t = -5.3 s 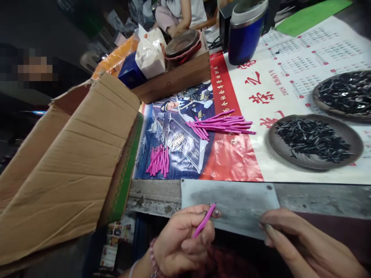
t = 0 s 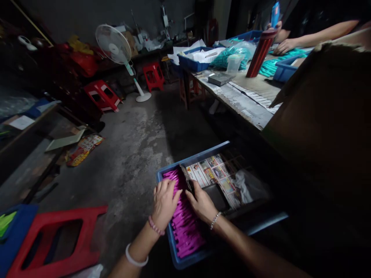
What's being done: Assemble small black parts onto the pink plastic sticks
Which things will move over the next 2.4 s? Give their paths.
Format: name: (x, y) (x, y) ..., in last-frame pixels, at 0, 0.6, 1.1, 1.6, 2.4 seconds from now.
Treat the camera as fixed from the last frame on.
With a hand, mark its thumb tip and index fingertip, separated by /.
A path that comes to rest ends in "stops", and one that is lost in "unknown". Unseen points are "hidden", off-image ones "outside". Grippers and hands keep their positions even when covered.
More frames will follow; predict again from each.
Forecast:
left hand: (177, 189)/(178, 184) (184, 191)/(190, 188) (192, 186)/(187, 176) (190, 177)/(189, 176) (166, 176)/(171, 173)

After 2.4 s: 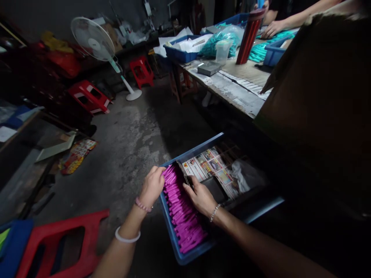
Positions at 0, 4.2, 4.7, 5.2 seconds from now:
black rectangular block: (213, 190) (213, 191) (209, 193) (228, 199)
right hand: (184, 184)/(184, 180) (216, 194)/(218, 187) (213, 195)/(214, 188) (288, 236)/(279, 236)

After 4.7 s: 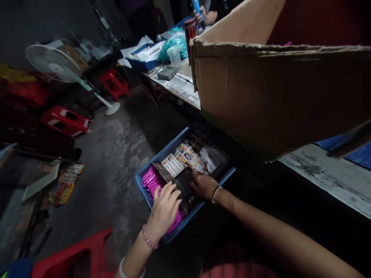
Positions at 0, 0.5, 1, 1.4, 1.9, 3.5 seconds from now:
black rectangular block: (185, 182) (192, 182) (189, 178) (194, 181) (196, 185) (190, 187)
left hand: (177, 198)/(182, 193) (217, 222)/(224, 216) (202, 190)/(199, 185) (201, 193)/(198, 189) (196, 187)/(193, 183) (184, 178)/(181, 173)
right hand: (190, 183)/(191, 177) (234, 196)/(231, 199) (296, 238)/(277, 230) (296, 231)/(278, 228) (294, 226)/(281, 230) (301, 226)/(289, 232)

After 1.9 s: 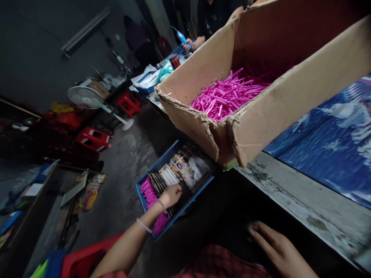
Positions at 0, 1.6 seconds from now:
left hand: (184, 194)/(182, 191) (172, 186)/(170, 181)

